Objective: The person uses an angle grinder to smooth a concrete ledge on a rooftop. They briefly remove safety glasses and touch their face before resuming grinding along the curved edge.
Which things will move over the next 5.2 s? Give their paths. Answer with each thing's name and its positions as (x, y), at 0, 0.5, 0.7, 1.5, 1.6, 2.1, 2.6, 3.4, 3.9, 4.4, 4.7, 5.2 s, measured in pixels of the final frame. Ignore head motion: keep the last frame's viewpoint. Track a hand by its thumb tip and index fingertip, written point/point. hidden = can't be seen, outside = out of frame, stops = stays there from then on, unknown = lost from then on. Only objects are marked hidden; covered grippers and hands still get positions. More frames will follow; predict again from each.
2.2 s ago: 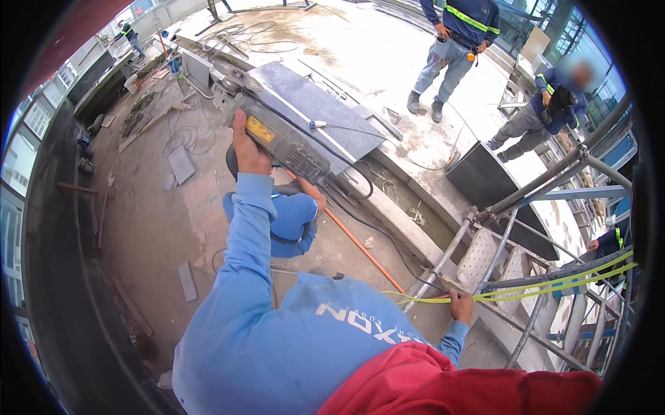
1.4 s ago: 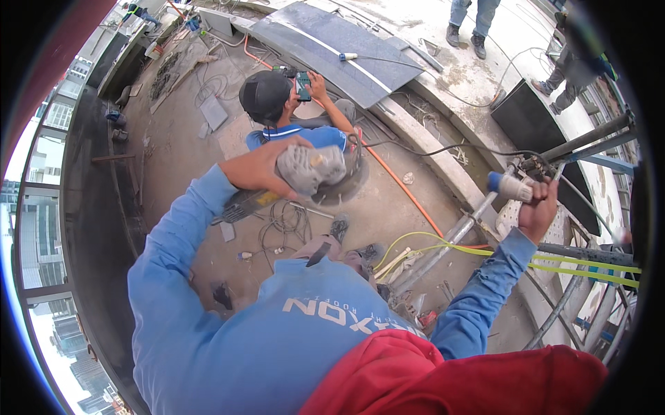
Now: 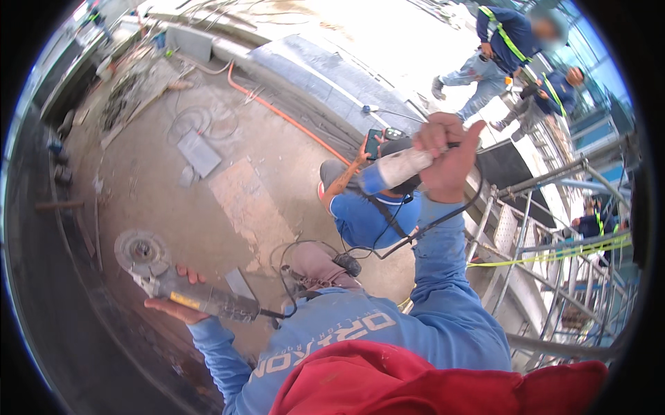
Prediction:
grey angle grinder: (185, 290) (161, 137) (172, 82) (234, 4) outside outside outside outside (324, 9) (339, 43) (345, 57) (327, 74)
blue and white plug on black cord: (395, 170) (302, 117) (306, 44) (391, 8) (386, 27) hidden hidden (367, 41) (377, 55) (343, 80) (339, 86) (332, 94)
left hand: (144, 307)/(162, 262) (123, 175)/(148, 157) (131, 121)/(156, 106) (210, 7)/(234, 5) outside outside outside outside (325, 6)/(324, 17) (323, 58)/(324, 65) (333, 76)/(333, 82) (317, 90)/(311, 89)
right hand: (485, 126)/(432, 119) (328, 82)/(307, 96) (316, 36)/(312, 39) (369, 24)/(374, 19) (369, 37)/(373, 36) (380, 41)/(381, 44) (373, 29)/(374, 31) (359, 40)/(364, 44) (364, 56)/(359, 59) (328, 70)/(327, 79) (321, 76)/(324, 83) (324, 94)/(333, 98)

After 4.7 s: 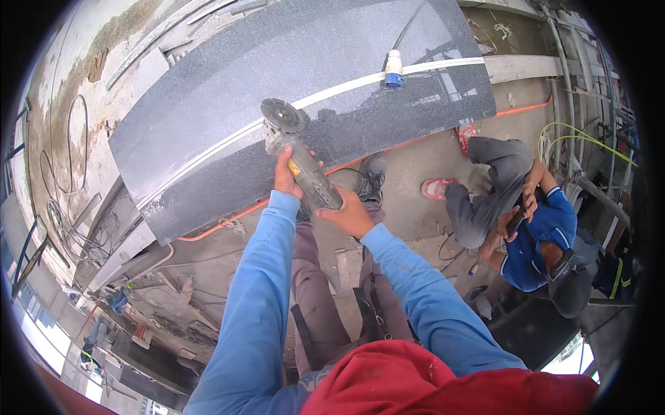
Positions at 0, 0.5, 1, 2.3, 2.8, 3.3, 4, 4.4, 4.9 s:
grey angle grinder: (303, 166) (279, 162) (328, 130) stops
blue and white plug on black cord: (373, 186) (335, 155) (418, 146) (490, 157) (487, 158) (486, 152) (466, 164) (468, 154) (438, 125)
blue and white extension cord socket: (394, 68) (394, 68) (394, 68) (465, 108) (472, 109) (458, 102) (457, 108) (451, 108) (406, 94)
left hand: (287, 145)/(301, 144) (283, 158)/(269, 162) (362, 136)/(343, 129) (469, 86)/(460, 93) (479, 91)/(466, 98) (466, 84)/(457, 91) (464, 96)/(455, 96) (457, 98)/(449, 102) (411, 79)/(408, 88)
right hand: (315, 212)/(320, 187) (338, 184)/(347, 161) (425, 176)/(411, 167) (484, 171)/(468, 169) (483, 173)/(464, 175) (477, 174)/(475, 161) (466, 181)/(445, 180) (468, 164)/(445, 171) (433, 126)/(418, 139)

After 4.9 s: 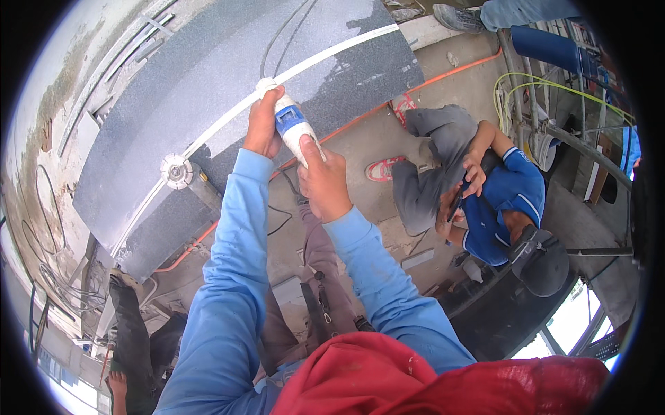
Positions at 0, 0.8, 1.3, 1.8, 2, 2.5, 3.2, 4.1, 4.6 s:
grey angle grinder: (197, 185) (208, 183) (221, 254) outside outside outside (132, 314) (127, 301) (127, 297)
blue and white plug on black cord: (301, 140) (311, 129) (300, 138) stops
blue and white extension cord socket: (281, 107) (296, 105) (286, 111) stops
left hand: (282, 90)/(288, 96) (229, 184)/(208, 192) (248, 264)/(240, 249) (271, 397)/(264, 380) (293, 411)/(282, 395) (239, 414)/(228, 402) (151, 303)/(148, 298) (147, 286)/(147, 281) (146, 282)/(147, 275)
right hand: (305, 138)/(298, 154) (314, 137)/(322, 134) (235, 243)/(233, 245) (191, 369)/(182, 351) (202, 400)/(187, 380) (162, 396)/(178, 396) (145, 311)/(145, 303) (141, 290)/(141, 284) (140, 281)/(142, 278)

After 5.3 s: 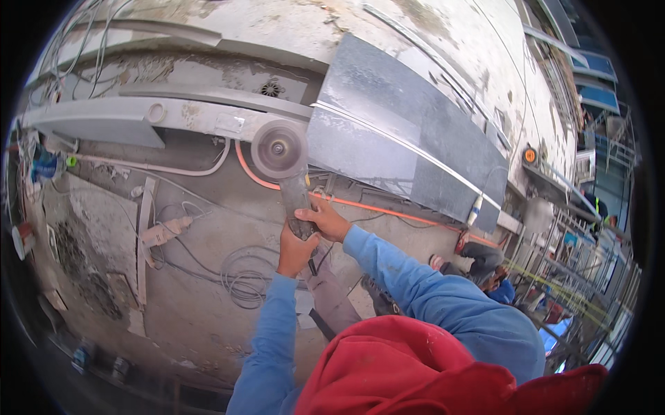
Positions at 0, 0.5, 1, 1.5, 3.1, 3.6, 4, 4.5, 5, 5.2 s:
grey angle grinder: (293, 190) (469, 266) (566, 317) (595, 265) hidden hidden hidden hidden hidden hidden
blue and white plug on black cord: (472, 217) (472, 217) (472, 217) (472, 217) (567, 106) (567, 48) (562, 16) hidden hidden hidden
blue and white extension cord socket: (478, 203) (478, 203) (478, 203) (478, 203) (568, 109) hidden hidden hidden hidden hidden
left hand: (319, 233)/(306, 215) (459, 314)/(454, 295) (539, 344)/(542, 317) (579, 291)/(576, 258) unknown
right hand: (296, 211)/(290, 203) (485, 254)/(460, 250) (506, 323)/(488, 304) (476, 313)/(478, 306) (617, 170)/(616, 171) unknown

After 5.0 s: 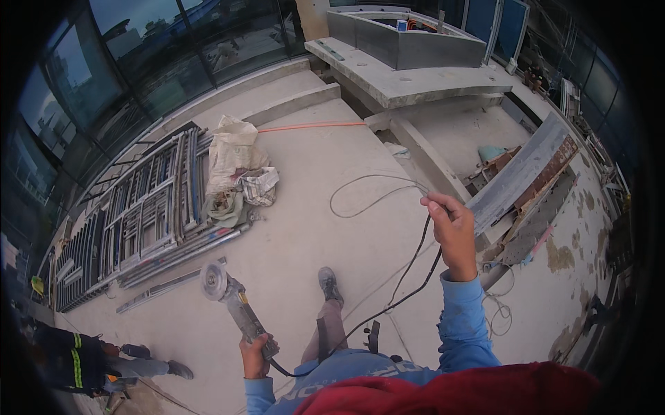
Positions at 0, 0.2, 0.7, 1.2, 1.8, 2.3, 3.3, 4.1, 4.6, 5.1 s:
grey angle grinder: (241, 311) (247, 228) (257, 120) (260, 81) (284, 46) (298, 40) (337, 24) (374, 29) (380, 0) outside
blue and white plug on black cord: (418, 318) (405, 266) (376, 176) (342, 106) (326, 93) (330, 99) hidden (341, 117) stops
left hand: (266, 337)/(262, 333) (263, 250)/(263, 251) (265, 127)/(265, 130) (266, 83)/(265, 87) (284, 49)/(284, 52) (297, 43)/(297, 45) (325, 26)/(332, 27) (313, 34)/(312, 36) (304, 26)/(302, 26) (329, 54)/(322, 58)
right hand: (433, 205)/(430, 200) (398, 128)/(398, 131) (350, 82)/(352, 90) (318, 36)/(321, 41) (324, 37)/(326, 43) (337, 44)/(338, 49) (328, 23)/(334, 27) (370, 29)/(375, 33) (379, 1)/(384, 1) (363, 2)/(368, 2)

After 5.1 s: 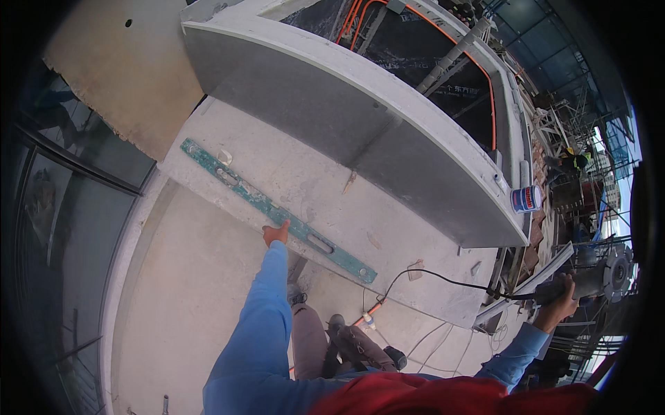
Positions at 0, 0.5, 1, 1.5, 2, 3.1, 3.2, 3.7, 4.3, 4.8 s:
grey angle grinder: (582, 282) (569, 340) (596, 244) outside (249, 13) (206, 27) (213, 19) (230, 16) (233, 9) (196, 20)
teal spirit level: (275, 215) (315, 187) (218, 107) stops
left hand: (287, 221)/(264, 229) (325, 185)/(305, 193) (334, 183)/(328, 179) (297, 21)/(322, 44) (195, 29)/(250, 20) (215, 21)/(223, 26) (231, 16)/(234, 21) (249, 19)/(253, 26) (252, 15)/(256, 22) (178, 13)/(198, 17)
right hand: (571, 277)/(573, 271) (558, 334)/(558, 327) (593, 248)/(584, 237) outside/(370, 10) outside/(287, 16) (216, 47)/(225, 37) (223, 40)/(233, 28) (239, 37)/(252, 30) (239, 33)/(252, 25) (215, 30)/(218, 32)

